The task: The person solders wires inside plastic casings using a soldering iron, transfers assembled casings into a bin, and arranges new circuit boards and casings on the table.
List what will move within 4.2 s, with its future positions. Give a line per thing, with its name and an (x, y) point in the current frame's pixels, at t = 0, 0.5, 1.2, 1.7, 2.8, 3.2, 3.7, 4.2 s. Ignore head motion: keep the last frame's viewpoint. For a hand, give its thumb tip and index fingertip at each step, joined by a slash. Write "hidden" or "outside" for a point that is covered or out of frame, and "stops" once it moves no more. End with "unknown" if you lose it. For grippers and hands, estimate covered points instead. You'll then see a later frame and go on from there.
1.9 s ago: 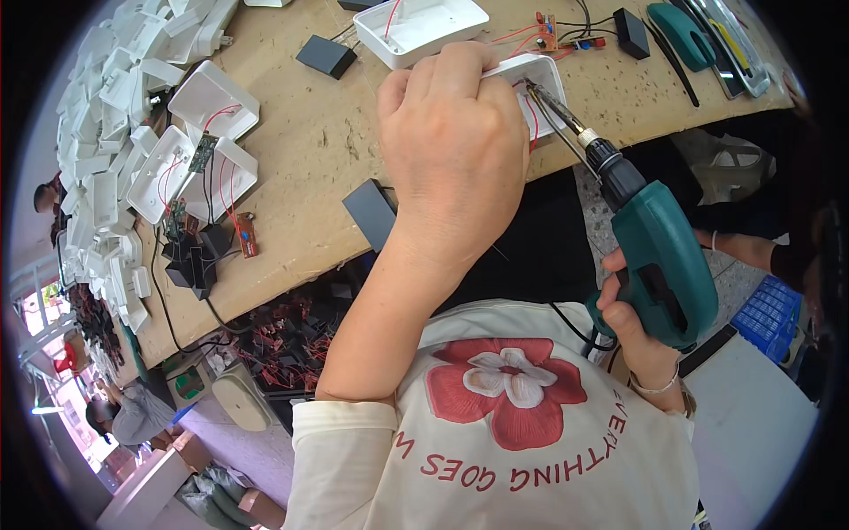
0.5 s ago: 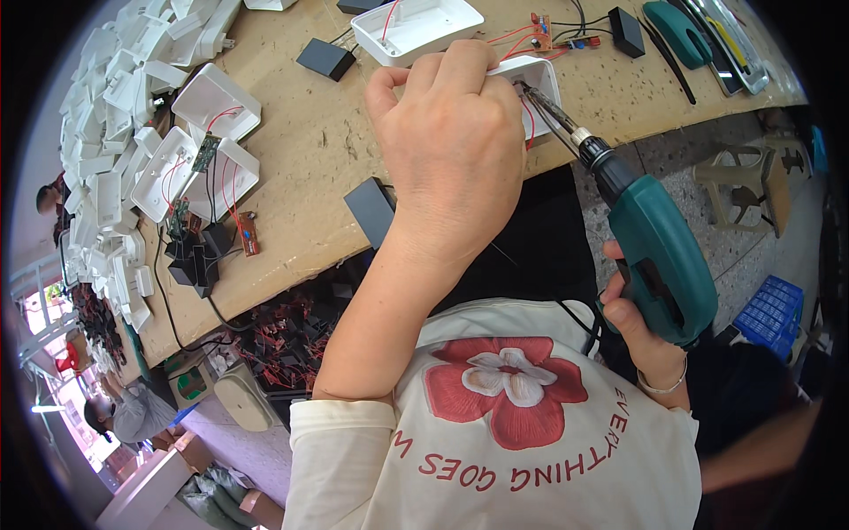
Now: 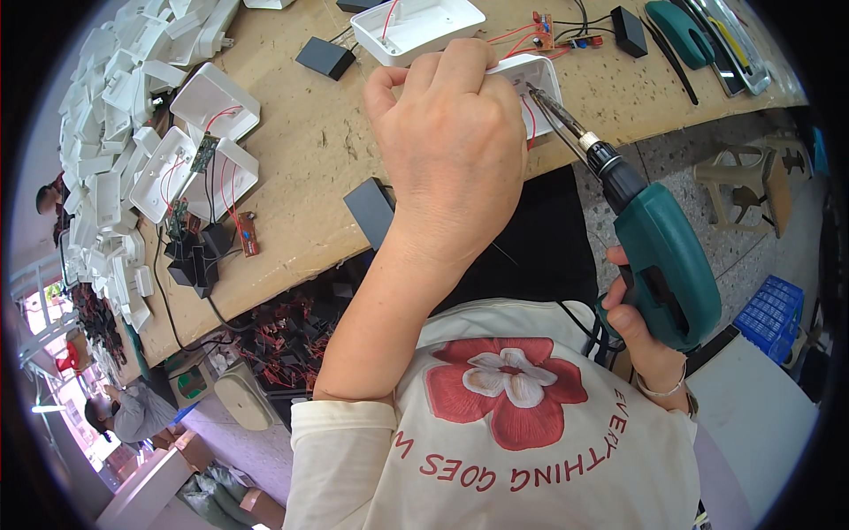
teal soldering gun: (662, 254) (659, 252) (658, 246) (686, 280) (642, 122) (639, 144) (624, 137) (624, 131)
white plastic casing: (528, 93) (528, 92) (526, 92) (525, 90) (514, 90) (506, 94) (488, 83) (486, 88)
left hand: (491, 105)/(488, 94) (493, 106)/(490, 95) (494, 104)/(487, 93) (491, 103)/(485, 95) (495, 115)/(486, 99) (515, 149)/(505, 131) (480, 132)/(497, 119) (482, 133)/(476, 113)
right hand: (606, 321)/(626, 248) (601, 318)/(624, 248) (603, 313)/(624, 241) (622, 338)/(642, 259) (675, 159)/(600, 83) (659, 176)/(599, 108) (642, 167)/(587, 101) (648, 164)/(580, 94)

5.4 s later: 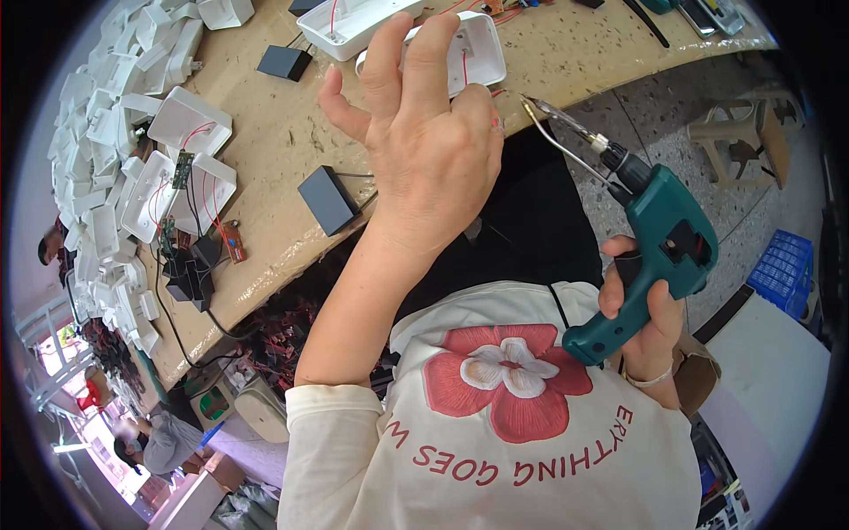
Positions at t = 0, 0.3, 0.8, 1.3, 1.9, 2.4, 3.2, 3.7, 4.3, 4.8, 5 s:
teal soldering gun: (666, 232) (657, 220) (663, 222) (671, 204) (681, 203) (685, 230) (596, 68) (600, 67) (680, 221) (649, 192) (644, 186)
white plastic casing: (458, 56) (458, 55) (459, 54) (453, 52) (454, 52) (444, 53) (444, 41) (461, 40) (469, 42) stops
left hand: (487, 115)/(481, 108) (489, 114)/(481, 107) (497, 73)/(485, 68) (472, 111)/(469, 94) (446, 81)/(442, 65) (456, 85)/(445, 68) (446, 76)/(443, 54) (451, 63)/(443, 46) (452, 59)/(444, 53) (442, 60)/(443, 40) (444, 59)/(442, 37)
right hand: (669, 284)/(640, 211) (658, 271)/(629, 203) (661, 269)/(635, 204) (680, 235)/(645, 186) (679, 237)/(650, 182) (660, 288)/(638, 208) (627, 94)/(539, 45) (636, 89)/(545, 43) (643, 286)/(636, 194) (597, 257)/(604, 184) (588, 254)/(598, 183)

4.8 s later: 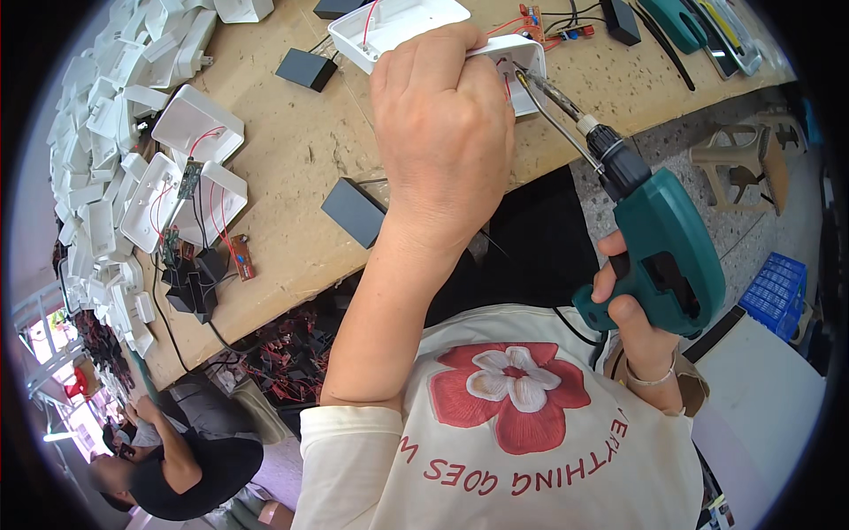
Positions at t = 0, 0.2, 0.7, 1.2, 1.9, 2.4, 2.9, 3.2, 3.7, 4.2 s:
teal soldering gun: (666, 241) (662, 235) (663, 224) (663, 222) (665, 228) (664, 236) (666, 243) (679, 272) (711, 275) (707, 273)
white plastic casing: (511, 73) (512, 73) (512, 72) (511, 72) (512, 72) (513, 73) (519, 67) (523, 51) (518, 74) (516, 73)
left hand: (479, 87)/(483, 66) (480, 86)/(482, 63) (486, 85)/(480, 77) (487, 84)/(483, 75) (486, 85)/(482, 76) (487, 84)/(483, 74) (499, 85)/(494, 75) (505, 83)/(499, 72) (484, 87)/(487, 71) (484, 86)/(482, 73)
right hand: (614, 302)/(623, 226) (606, 297)/(618, 224) (601, 288)/(614, 227) (604, 287)/(621, 235) (604, 293)/(630, 209) (602, 302)/(626, 215) (615, 304)/(634, 223) (628, 325)/(650, 240) (653, 331)/(675, 236) (651, 325)/(675, 234)

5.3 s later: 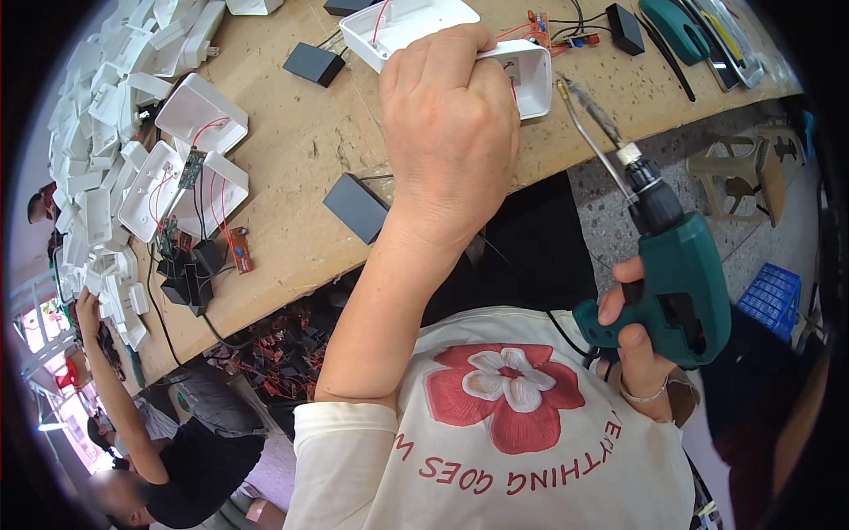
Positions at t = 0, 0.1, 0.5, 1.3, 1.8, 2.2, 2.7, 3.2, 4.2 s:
teal soldering gun: (681, 278) (667, 269) (652, 243) (647, 239) (648, 239) (649, 243) (654, 260) (674, 285) (694, 274)
white plastic casing: (519, 77) (518, 77) (520, 75) (520, 76) (519, 75) (520, 75) (519, 75) (520, 76) (542, 82)
left hand: (490, 85)/(486, 80) (486, 88)/(487, 71) (486, 90)/(489, 68) (487, 89)/(490, 67) (493, 82)/(487, 79) (493, 83)/(486, 80) (485, 89)/(488, 67) (485, 87)/(488, 65) (541, 80)/(529, 38)
right hand: (628, 331)/(642, 254) (611, 324)/(625, 252) (588, 300)/(604, 239) (586, 292)/(606, 252) (590, 295)/(612, 227) (588, 304)/(616, 223) (592, 319)/(616, 238) (613, 337)/(632, 253) (642, 319)/(659, 235)

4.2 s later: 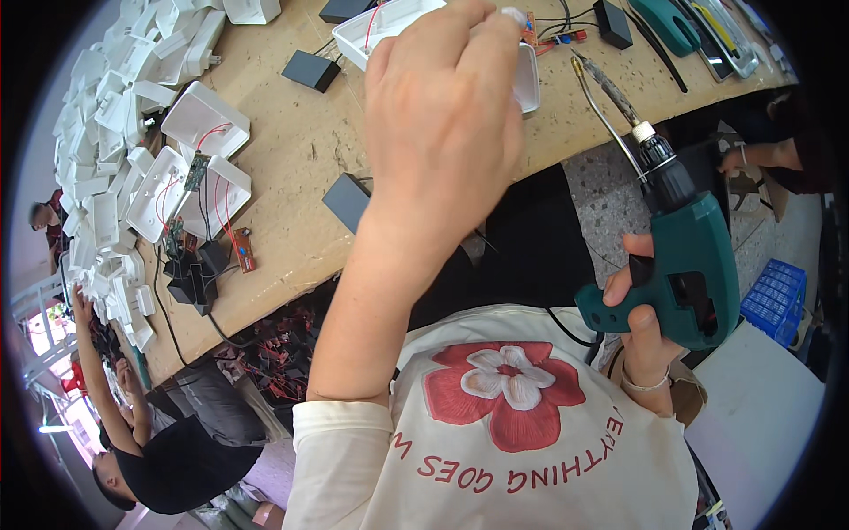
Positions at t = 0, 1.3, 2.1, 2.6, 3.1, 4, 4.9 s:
teal soldering gun: (690, 265) (689, 268) (693, 261) (701, 257) (751, 246) (740, 233) (617, 81)
white plastic casing: (525, 79) (525, 79) (525, 79) (512, 83) hidden outside outside
white plastic casing: (378, 29) (378, 29) (378, 29) (378, 29) (378, 29) (378, 29) (471, 99)
left hand: (525, 77)/(510, 38) (527, 51)/(515, 46) (502, 134)/(458, 33) (478, 141)/(479, 60) unknown
right hand: (637, 311)/(654, 227) (636, 312)/(654, 228) (647, 302)/(664, 226) (655, 297)/(676, 220) (732, 272)/(737, 223) (726, 265)/(716, 205) (641, 98)/(566, 68)

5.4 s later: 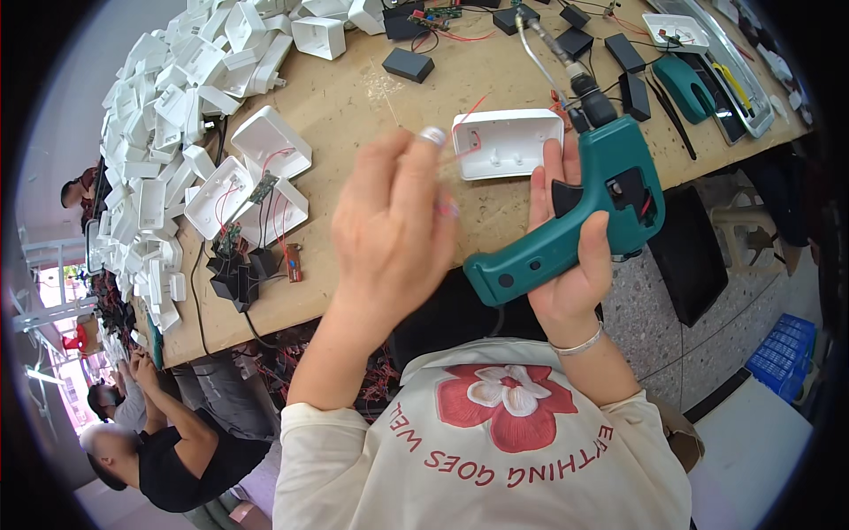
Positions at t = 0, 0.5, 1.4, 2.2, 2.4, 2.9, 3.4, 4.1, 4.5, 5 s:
teal soldering gun: (614, 185) (612, 193) (624, 166) (722, 228) (728, 246) (682, 230) (679, 235) (647, 159) (665, 179) (672, 170)
white plastic casing: (508, 143) (500, 144) (515, 150) (475, 127) (474, 131) (425, 106) (473, 120) (540, 120) stops
left hand: (440, 192)/(433, 145) (495, 209)/(501, 182) (484, 195)/(479, 186) (498, 153)/(500, 147) (503, 155)/(521, 147) (488, 132)/(518, 114) (508, 144)/(537, 138) (531, 164)/(546, 150) (554, 178)/(561, 162) (553, 183)/(565, 167)
right hand: (611, 214)/(588, 146) (617, 231)/(584, 152) (637, 186)/(594, 132) (723, 271)/(696, 187) (725, 278)/(707, 207) (681, 264)/(669, 208) (677, 265)/(643, 205) (644, 174)/(627, 127) (666, 202)/(636, 144) (673, 194)/(646, 141)

